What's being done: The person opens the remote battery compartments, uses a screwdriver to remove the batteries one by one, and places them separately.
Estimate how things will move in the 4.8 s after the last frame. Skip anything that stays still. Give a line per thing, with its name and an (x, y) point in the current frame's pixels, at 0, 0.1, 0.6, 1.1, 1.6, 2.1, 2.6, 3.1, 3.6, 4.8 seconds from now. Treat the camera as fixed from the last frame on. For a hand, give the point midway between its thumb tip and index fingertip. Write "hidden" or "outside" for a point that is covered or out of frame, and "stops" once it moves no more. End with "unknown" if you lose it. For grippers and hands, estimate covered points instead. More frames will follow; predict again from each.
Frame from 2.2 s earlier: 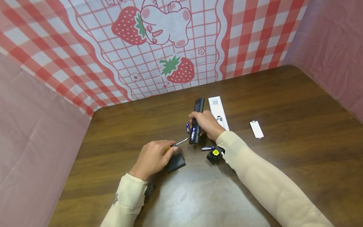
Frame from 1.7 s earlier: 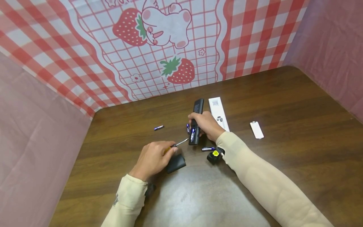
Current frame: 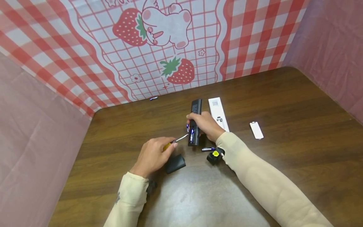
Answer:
yellow-handled screwdriver: (172, 143) (173, 142) (173, 140) (174, 139) (175, 137) (174, 136) (174, 136) (175, 133) (177, 134) (176, 138)
blue and silver battery: (192, 136) (192, 136) (192, 135) (192, 136) (192, 136) (191, 136) (192, 136) (193, 137) (195, 138) (197, 142)
left hand: (180, 142) (180, 141) (181, 139) (181, 137) (182, 136) (182, 135) (183, 136) (183, 133) (184, 134) (186, 138)
right hand: (191, 119) (190, 119) (189, 118) (189, 118) (189, 119) (188, 119) (188, 120) (188, 120) (189, 121) (188, 126)

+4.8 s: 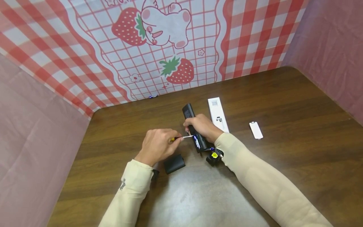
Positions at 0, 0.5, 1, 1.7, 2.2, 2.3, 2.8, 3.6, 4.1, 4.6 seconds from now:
yellow-handled screwdriver: (176, 138) (176, 139) (174, 139) (174, 138) (174, 141) (174, 141) (175, 141) (174, 139) (172, 136) (163, 132)
blue and silver battery: (197, 142) (196, 142) (196, 142) (195, 141) (194, 143) (193, 150) (185, 157) stops
left hand: (185, 138) (185, 138) (184, 139) (183, 138) (183, 140) (184, 141) (185, 141) (182, 138) (180, 136) (172, 130)

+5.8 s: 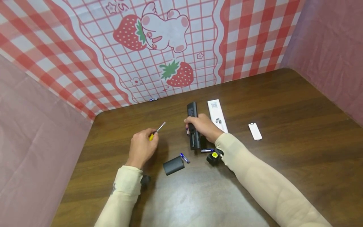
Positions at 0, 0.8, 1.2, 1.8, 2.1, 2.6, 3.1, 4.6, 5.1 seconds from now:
yellow-handled screwdriver: (154, 134) (148, 133) (147, 135) (148, 137) (148, 137) (149, 138) (148, 140) hidden hidden
left hand: (161, 132) (155, 132) (154, 131) (154, 132) (154, 131) (155, 133) (153, 132) (159, 122) (159, 122)

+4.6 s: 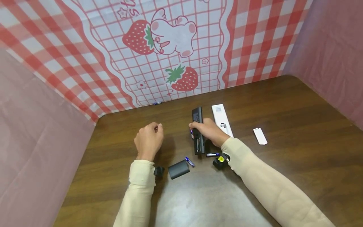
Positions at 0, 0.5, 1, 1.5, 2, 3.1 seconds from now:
black remote control: (199, 131) (197, 131) (194, 134) (189, 133) (181, 133) (175, 136)
right hand: (193, 126) (193, 125) (193, 125) (190, 122) (180, 125) (178, 129)

